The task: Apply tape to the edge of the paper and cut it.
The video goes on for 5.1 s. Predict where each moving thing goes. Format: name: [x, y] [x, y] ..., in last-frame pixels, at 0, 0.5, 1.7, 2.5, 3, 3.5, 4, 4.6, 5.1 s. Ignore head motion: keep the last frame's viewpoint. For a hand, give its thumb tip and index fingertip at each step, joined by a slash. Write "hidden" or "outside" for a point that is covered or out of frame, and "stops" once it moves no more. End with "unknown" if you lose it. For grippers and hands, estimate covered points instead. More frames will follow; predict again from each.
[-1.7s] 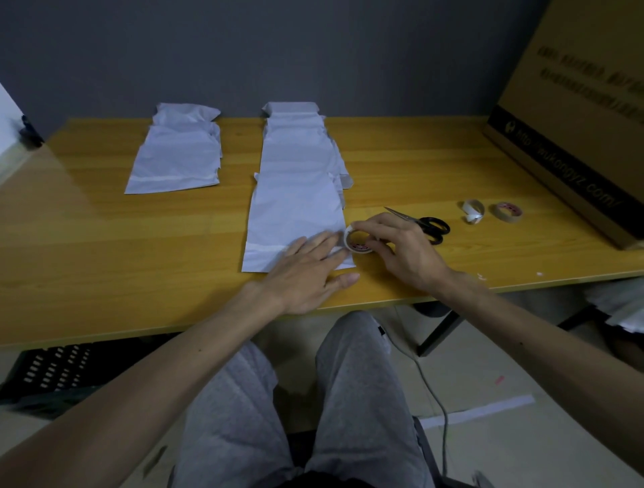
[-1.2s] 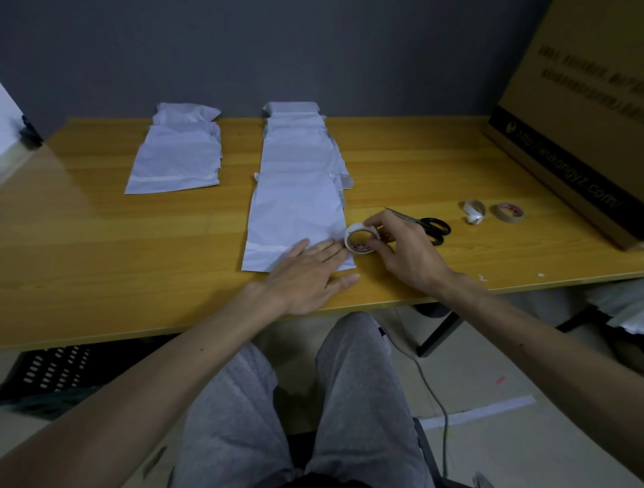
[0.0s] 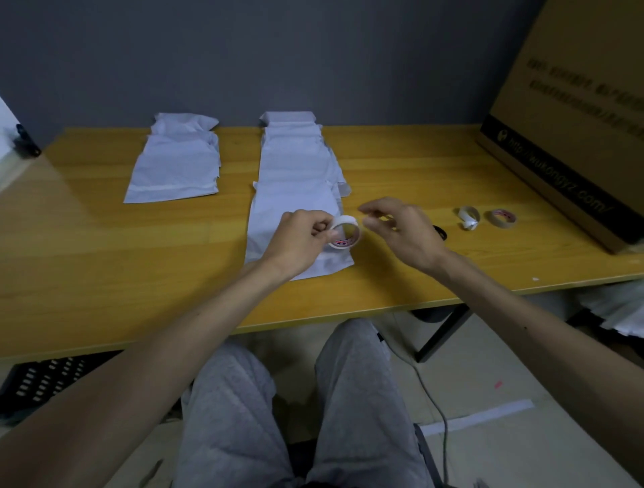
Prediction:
white tape roll: [343, 232] [347, 220] [340, 217] [341, 215] [340, 212] [341, 209] [335, 211] [322, 221] [312, 234]
black-handled scissors: [438, 232] [412, 233] [403, 247] [401, 243] [386, 245] [372, 243] [370, 244] [375, 250] [410, 244]
left hand: [337, 229]/[333, 228] [340, 213]/[342, 211] [334, 208]/[331, 213] [335, 206]/[334, 209] [334, 202]/[330, 207] [334, 201]/[330, 204] [328, 203]/[326, 208] [312, 220]/[312, 222] [303, 233]/[304, 243]
right hand: [371, 217]/[366, 208] [422, 240]/[425, 224] [386, 254]/[416, 253] [383, 245]/[419, 249] [369, 247]/[410, 245] [357, 251]/[393, 254] [361, 249]/[395, 253] [369, 250]/[396, 261] [406, 246]/[421, 254]

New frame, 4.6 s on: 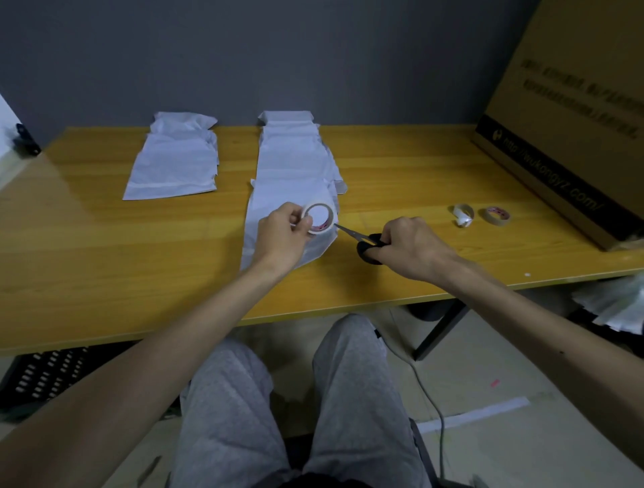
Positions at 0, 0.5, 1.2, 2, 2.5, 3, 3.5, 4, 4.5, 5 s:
white tape roll: [318, 217] [308, 230] [354, 220] [362, 233] stops
black-handled scissors: [366, 241] [402, 239] stops
white paper mailer bag: [290, 221] [293, 222] [293, 222] [293, 222] [295, 225] [300, 230] [304, 233] stops
left hand: [308, 216]/[308, 218] [299, 229]/[300, 239] [342, 220]/[341, 218] [338, 253]/[337, 229] [340, 246]/[348, 236] [347, 251]/[349, 245] [354, 247]/[352, 247] [356, 247]/[350, 245] [356, 249]/[356, 247] [349, 249]/[349, 253]
right hand: [363, 245]/[390, 256] [400, 242]/[415, 250] [355, 218]/[359, 223] [350, 242]/[364, 246] [349, 256]/[347, 255] [356, 254]/[354, 259] [359, 253]/[365, 247] [361, 251]/[358, 247] [360, 251]/[358, 256] [359, 253]/[358, 262]

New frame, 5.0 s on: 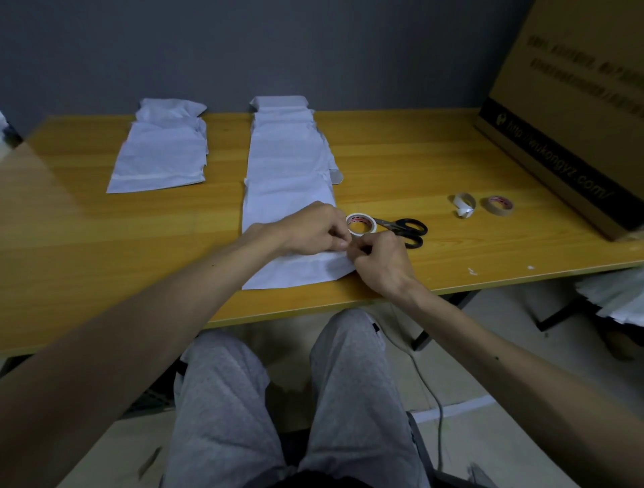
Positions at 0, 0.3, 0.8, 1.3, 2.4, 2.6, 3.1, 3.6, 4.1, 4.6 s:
white paper mailer bag: [295, 227] [295, 226] [293, 228] [286, 226] [289, 228] [288, 227] [287, 228] [287, 229] [283, 230] [278, 231]
left hand: [343, 243]/[344, 246] [342, 244]/[342, 248] [301, 241]/[309, 235] [265, 240]/[276, 220] [246, 254]/[250, 228] [244, 254]/[250, 227] [242, 254]/[252, 228] [241, 254]/[251, 229] [239, 256]/[248, 232] [257, 258]/[260, 230]
right hand: [354, 247]/[353, 256] [353, 247]/[349, 256] [348, 249]/[358, 257] [291, 239]/[294, 217] [247, 251]/[256, 218] [250, 253]/[255, 220] [249, 256]/[261, 204] [268, 256]/[283, 203] [269, 261]/[282, 216] [258, 261]/[278, 216]

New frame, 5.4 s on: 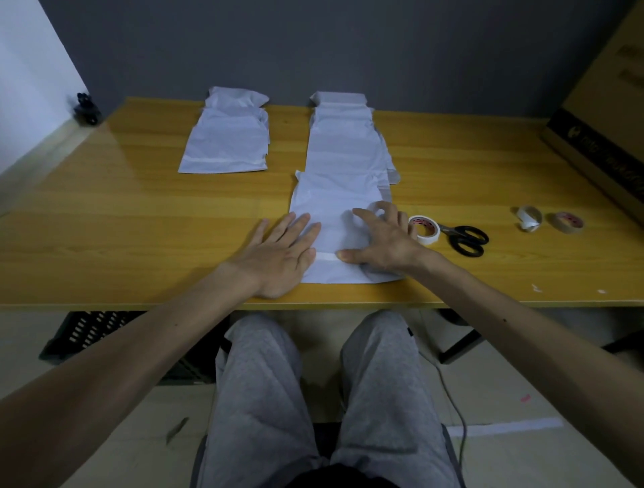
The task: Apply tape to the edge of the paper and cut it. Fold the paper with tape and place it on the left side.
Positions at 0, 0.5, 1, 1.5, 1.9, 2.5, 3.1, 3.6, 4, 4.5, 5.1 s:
white tape roll: [424, 229] [436, 226] stops
white paper mailer bag: [340, 224] [342, 225] [329, 232] [326, 231] [327, 232] [324, 232] [326, 234] [324, 236] [321, 240] [250, 180] [225, 164]
left hand: [313, 247]/[318, 220] [313, 249]/[318, 221] [299, 256]/[305, 219] [330, 256]/[329, 225] [329, 257]/[331, 225] [326, 258]/[328, 226] [308, 221]/[305, 206] [303, 200]/[296, 178] [290, 205]/[289, 195] [224, 139]/[219, 122] [198, 134]/[194, 126]
right hand: [335, 251]/[353, 205] [362, 254]/[372, 207] [345, 262]/[331, 225] [341, 263]/[335, 222] [363, 266]/[352, 223] [377, 268]/[363, 218] [373, 207]/[370, 195] [352, 207]/[360, 203] [357, 207]/[361, 212] [287, 141]/[285, 143] [255, 136]/[255, 139]

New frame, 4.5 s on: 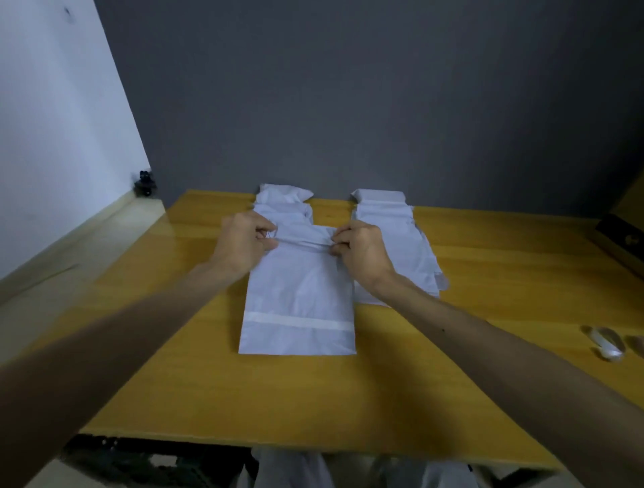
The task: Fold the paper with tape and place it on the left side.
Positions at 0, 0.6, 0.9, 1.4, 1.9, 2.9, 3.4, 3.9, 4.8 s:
white paper mailer bag: [300, 288] [270, 257] stops
white paper mailer bag: [394, 257] [394, 257] [394, 257] [386, 260] [391, 263] [395, 288] [398, 304] [398, 320] [394, 327]
left hand: [277, 244]/[274, 229] [248, 229]/[245, 221] [255, 229]/[257, 217] [367, 292]/[363, 279] [364, 306]/[365, 301] [375, 330]/[377, 322] [384, 361]/[379, 340] [378, 380]/[383, 377] [395, 369]/[399, 358]
right hand: [338, 249]/[335, 249] [301, 231]/[300, 234] [314, 233]/[314, 226] [395, 291]/[396, 294] [405, 313]/[403, 300] [404, 340]/[410, 327] [427, 373]/[414, 368] [433, 390]/[425, 379] [436, 379]/[423, 352]

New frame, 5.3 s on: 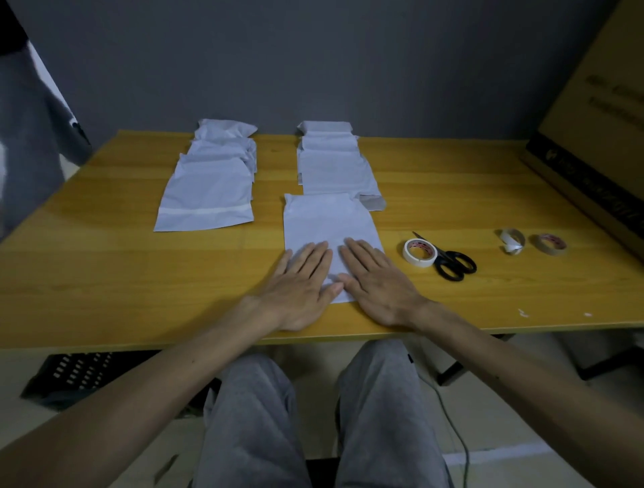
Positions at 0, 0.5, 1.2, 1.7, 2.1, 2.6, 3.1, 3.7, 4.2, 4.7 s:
left hand: [340, 282]/[329, 248] [304, 287]/[296, 251] [326, 269]/[323, 242] [327, 273]/[322, 245] [321, 282]/[318, 251] [315, 279]/[313, 250] [314, 280]/[314, 249] [315, 281]/[313, 249] [300, 281]/[298, 249] [317, 271]/[319, 243]
right hand: [340, 274]/[341, 243] [338, 273]/[348, 239] [333, 263]/[340, 231] [331, 277]/[332, 244] [327, 280]/[334, 246] [322, 281]/[332, 244] [366, 282]/[367, 248] [362, 261]/[365, 227] [335, 273]/[341, 242] [348, 264]/[349, 233]

